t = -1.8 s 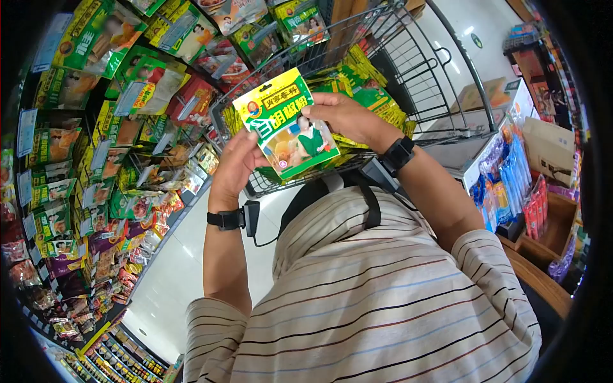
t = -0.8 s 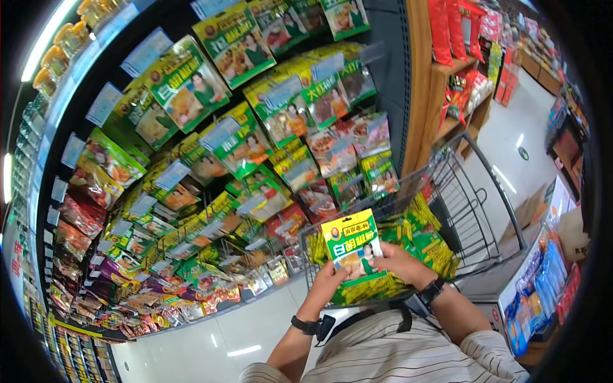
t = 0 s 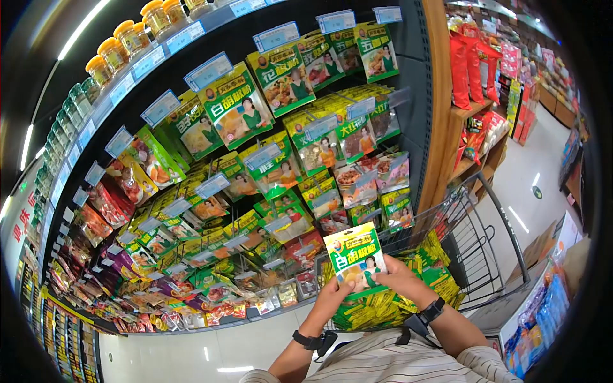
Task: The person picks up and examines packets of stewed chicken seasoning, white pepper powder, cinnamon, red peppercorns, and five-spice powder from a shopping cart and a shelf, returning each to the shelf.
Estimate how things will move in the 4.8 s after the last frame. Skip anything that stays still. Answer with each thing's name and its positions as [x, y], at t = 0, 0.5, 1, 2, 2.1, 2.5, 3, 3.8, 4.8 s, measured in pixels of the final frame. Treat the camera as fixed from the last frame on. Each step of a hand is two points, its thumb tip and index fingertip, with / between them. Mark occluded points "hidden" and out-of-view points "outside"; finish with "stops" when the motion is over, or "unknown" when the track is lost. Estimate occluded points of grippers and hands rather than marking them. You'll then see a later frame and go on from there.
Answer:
white pepper powder packet: [357, 259] [334, 229] [317, 192] [316, 206] [316, 205] [318, 204] [312, 202] [265, 210] [219, 155]
left hand: [353, 283]/[353, 276] [328, 255]/[324, 244] [306, 238]/[286, 220] [307, 240]/[305, 220] [307, 240]/[304, 220] [310, 239]/[307, 220] [305, 237]/[305, 222] [277, 213]/[287, 192] [196, 162]/[200, 165]
right hand: [374, 277]/[368, 260] [355, 254]/[349, 235] [345, 222]/[337, 201] [347, 224]/[341, 221] [348, 224]/[342, 222] [350, 223]/[343, 221] [345, 219]/[338, 216] [292, 211]/[276, 210] [222, 68]/[215, 70]

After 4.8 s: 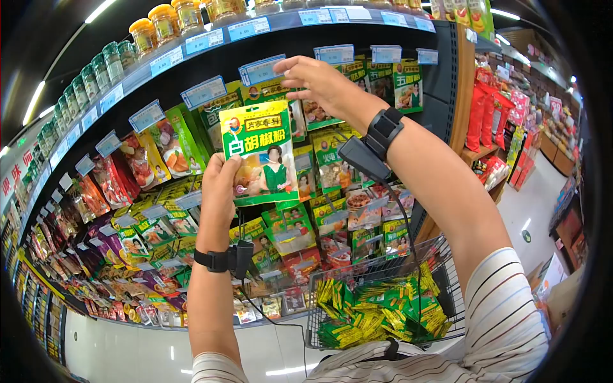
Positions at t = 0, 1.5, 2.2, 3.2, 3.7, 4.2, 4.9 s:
white pepper powder packet: [259, 154] [276, 118] [272, 103] hidden hidden hidden hidden
wire shopping cart: [393, 297] [393, 297] [393, 297] [418, 296] [417, 297] [416, 298] [411, 312]
left hand: [235, 156]/[236, 160] [261, 116]/[259, 122] [284, 123]/[283, 107] [360, 309]/[358, 296] unknown
right hand: [288, 70]/[277, 70] [294, 66]/[284, 63] [350, 171]/[334, 164] [519, 297]/[518, 295] unknown

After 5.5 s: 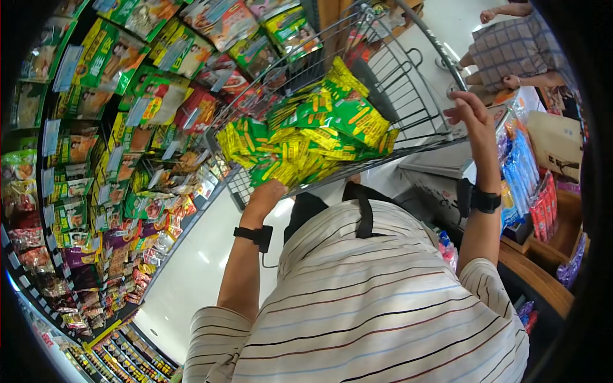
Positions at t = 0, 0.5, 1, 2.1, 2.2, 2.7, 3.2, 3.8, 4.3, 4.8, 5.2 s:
wire shopping cart: [330, 115] [297, 123] [345, 86] stops
star anise packet: hidden hidden hidden [229, 74] [228, 70] [222, 71] [238, 45] outside [316, 22] outside outside
left hand: [285, 189]/[280, 188] [233, 166]/[234, 168] [246, 167]/[247, 161] [146, 86]/[166, 75] [169, 93]/[188, 84] [181, 90]/[192, 95] [215, 80]/[216, 82] outside [279, 35]/[291, 37] [274, 0]/[277, 9] outside
right hand: [460, 101]/[451, 96] [325, 130]/[322, 125] [325, 123]/[322, 121] [261, 49]/[252, 57] [263, 47]/[252, 53] [256, 46]/[248, 57] [272, 21]/[264, 34] outside outside outside outside

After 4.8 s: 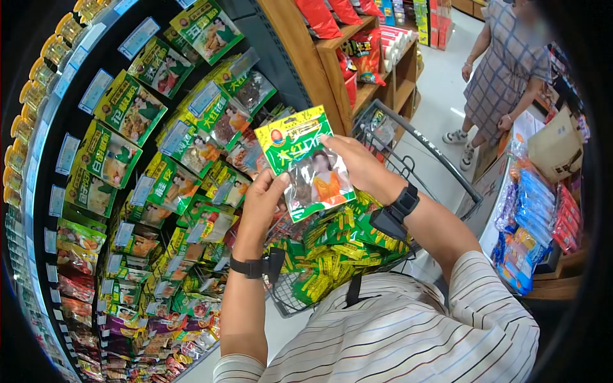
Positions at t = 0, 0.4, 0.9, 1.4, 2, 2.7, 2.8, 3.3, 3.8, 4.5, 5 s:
star anise packet: [306, 164] [264, 145] [272, 130] [264, 101] [261, 91] hidden hidden hidden hidden hidden hidden
left hand: [286, 174]/[289, 178] [251, 151]/[252, 161] [254, 138]/[254, 147] [248, 110]/[250, 116] [246, 100]/[248, 105] [260, 145]/[264, 145] [275, 188]/[280, 190] [291, 288]/[288, 296] [299, 290]/[297, 292] [332, 270]/[332, 261] [330, 267]/[330, 262]
right hand: [325, 139]/[314, 147] [299, 92]/[295, 98] [259, 48]/[258, 57] [254, 33]/[250, 41] [253, 35]/[250, 43] [318, 115]/[307, 119] [340, 151]/[330, 158] [364, 241]/[362, 244] [361, 240]/[359, 244] [391, 239]/[389, 244] [400, 235]/[398, 240]

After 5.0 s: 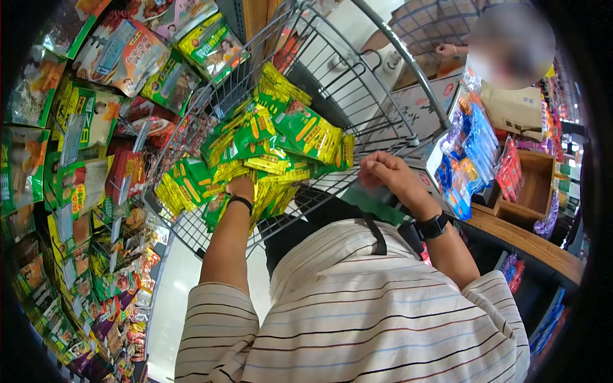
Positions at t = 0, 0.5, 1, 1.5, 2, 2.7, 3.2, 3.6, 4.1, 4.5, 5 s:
cinnamon bark packet: hidden hidden [258, 217] [244, 223] [239, 244] [120, 230] [252, 238] [116, 236] [131, 245] [134, 262] [124, 296]
left hand: [246, 187]/[244, 180] [243, 188]/[243, 191] [253, 200]/[254, 199] [226, 225]/[234, 206] [193, 263]/[175, 229] [135, 269]/[123, 238] [220, 272]/[225, 254] [98, 282]/[101, 247] [115, 275]/[112, 242] [119, 292]/[115, 262] [111, 333]/[108, 306]
right hand: [370, 162]/[363, 166] [362, 166]/[356, 171] [323, 177]/[316, 175] [263, 221]/[249, 203] [271, 229]/[259, 224] [355, 111]/[229, 76] [329, 126]/[277, 126] unknown

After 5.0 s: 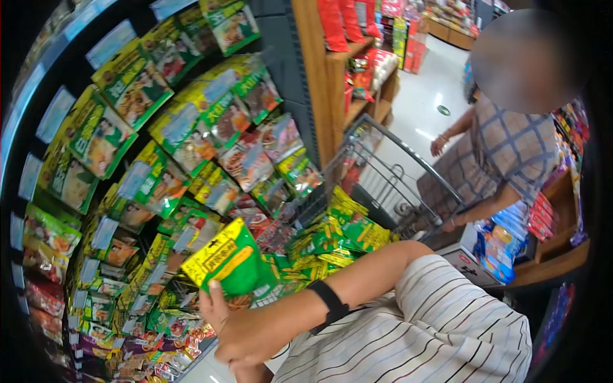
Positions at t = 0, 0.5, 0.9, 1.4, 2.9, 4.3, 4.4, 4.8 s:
cinnamon bark packet: [235, 267] [238, 269] [240, 265] [239, 261] [280, 197] [253, 224] stops
left hand: [210, 282]/[212, 274] [221, 281]/[221, 271] [220, 275]/[219, 263] [214, 270]/[215, 260] [302, 253]/[281, 226] [233, 253]/[237, 248] [236, 252]/[239, 246] [248, 252]/[247, 239]
right hand: [231, 350]/[214, 345] [265, 300]/[254, 296] [283, 272]/[277, 265] [246, 161]/[230, 139] [281, 236]/[269, 214] [298, 211]/[292, 198] [293, 224]/[286, 220] [295, 222]/[289, 225]

